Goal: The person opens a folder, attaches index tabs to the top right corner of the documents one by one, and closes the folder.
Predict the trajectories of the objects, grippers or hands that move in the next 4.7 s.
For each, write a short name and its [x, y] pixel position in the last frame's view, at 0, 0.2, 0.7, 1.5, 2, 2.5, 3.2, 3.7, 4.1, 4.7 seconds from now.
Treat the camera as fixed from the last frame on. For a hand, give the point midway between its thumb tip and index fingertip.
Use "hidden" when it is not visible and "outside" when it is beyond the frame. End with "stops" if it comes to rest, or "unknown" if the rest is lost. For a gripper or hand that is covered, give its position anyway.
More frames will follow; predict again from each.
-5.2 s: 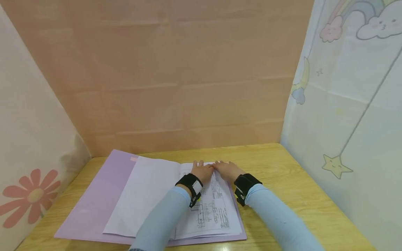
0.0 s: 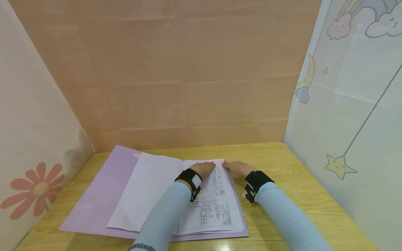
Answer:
pink index tab: [219, 165] [220, 164] [220, 164] [221, 163] [223, 163] [222, 156] [223, 162] stops
right hand: [228, 168] [233, 169] [232, 169] [233, 171] [240, 194] stops

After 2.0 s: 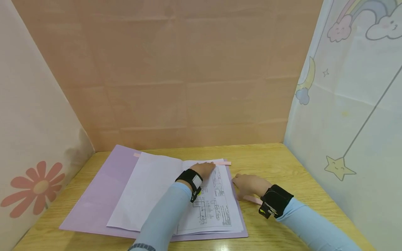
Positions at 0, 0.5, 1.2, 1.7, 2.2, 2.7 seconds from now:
left hand: [219, 173] [219, 163] [182, 194] [185, 193] [191, 196] [223, 231]

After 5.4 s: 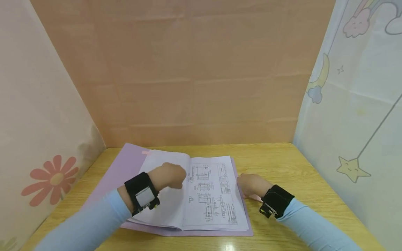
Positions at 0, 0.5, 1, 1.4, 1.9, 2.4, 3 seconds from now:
pink index tab pad: [256, 199] [256, 199] [256, 199] [256, 199] [256, 199] [256, 200] [222, 160]
left hand: [180, 188] [192, 182] [192, 184] [189, 203] stops
right hand: [250, 194] [250, 195] [250, 195] [250, 195] [253, 187] [264, 203] [228, 164]

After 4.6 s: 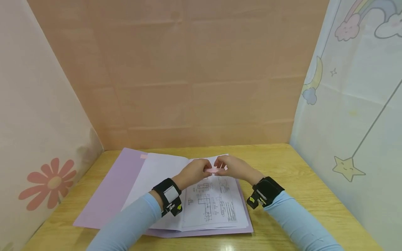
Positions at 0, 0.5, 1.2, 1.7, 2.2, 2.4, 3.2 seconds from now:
pink index tab: hidden hidden hidden [213, 166] [214, 163] [209, 164] [227, 139]

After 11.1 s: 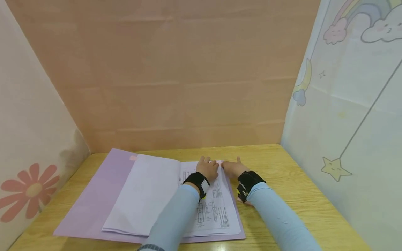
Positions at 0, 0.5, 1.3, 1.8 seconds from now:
right hand: [226, 171] [226, 170] [226, 169] [226, 163]

